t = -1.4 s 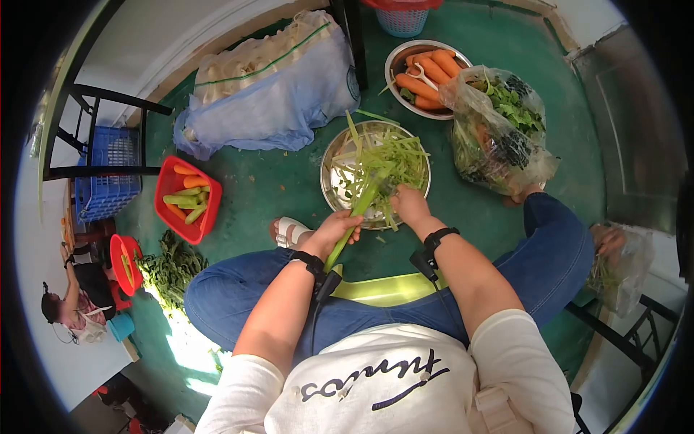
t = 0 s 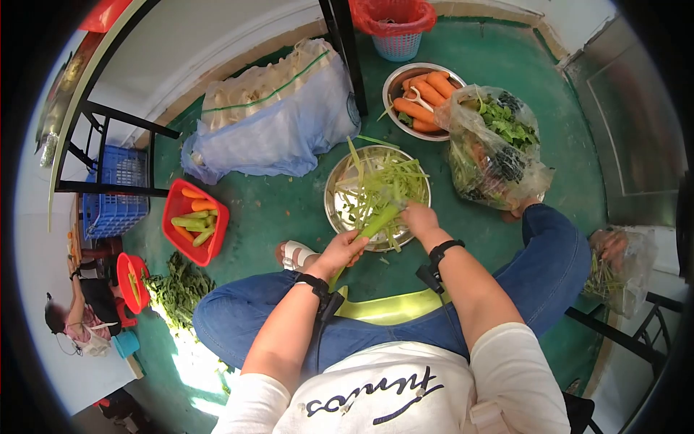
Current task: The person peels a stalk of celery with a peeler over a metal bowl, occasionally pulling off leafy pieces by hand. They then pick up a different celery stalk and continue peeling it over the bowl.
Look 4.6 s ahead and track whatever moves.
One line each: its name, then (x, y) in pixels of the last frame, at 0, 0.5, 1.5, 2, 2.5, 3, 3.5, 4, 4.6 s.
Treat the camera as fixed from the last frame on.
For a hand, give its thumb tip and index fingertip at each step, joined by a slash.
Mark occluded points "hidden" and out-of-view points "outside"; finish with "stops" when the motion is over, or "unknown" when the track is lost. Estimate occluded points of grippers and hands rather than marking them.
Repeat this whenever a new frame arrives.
long green vegetable stalk: (363, 235) (365, 235) (360, 234) (361, 228) (361, 223) (354, 216) (360, 201) (353, 181) (358, 178)
metal peeler: (395, 203) (407, 204) (415, 206) (411, 211) (417, 220) (383, 203) (386, 212) (393, 180) (389, 189)
left hand: (367, 239)/(369, 242) (366, 239)/(370, 237) (364, 239)/(367, 236) (365, 235)/(367, 231) (365, 229)/(363, 232) (373, 219)/(361, 215) (374, 207)/(353, 203) (374, 189)/(355, 188) (370, 182)/(354, 176)
right hand: (405, 215)/(411, 210) (411, 213)/(417, 211) (418, 215)/(423, 213) (415, 221)/(421, 212) (421, 218)/(424, 224) (399, 223)/(405, 210) (405, 224)/(406, 218) (420, 197)/(423, 193) (409, 196)/(410, 192)

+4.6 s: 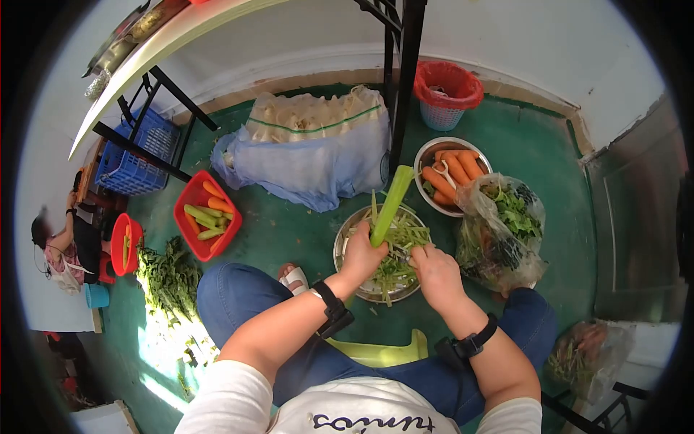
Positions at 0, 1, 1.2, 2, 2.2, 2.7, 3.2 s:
long green vegetable stalk: (378, 235) (366, 238) (363, 244) (363, 265) (359, 264) (359, 267) (354, 273)
metal peeler: (402, 253) (406, 245) (421, 237) (363, 254) (362, 251) (383, 238) (395, 243)
left hand: (387, 242)/(375, 233) (373, 245)/(362, 236) (376, 246)/(368, 248) (373, 273)/(373, 271) (370, 270)/(370, 267) (368, 272)/(366, 270) (364, 278)/(362, 277)
right hand: (418, 263)/(419, 261) (427, 267)/(430, 255) (434, 258)/(442, 246) (393, 265)/(388, 255) (393, 263)/(388, 254) (408, 255)/(404, 247) (418, 259)/(415, 252)

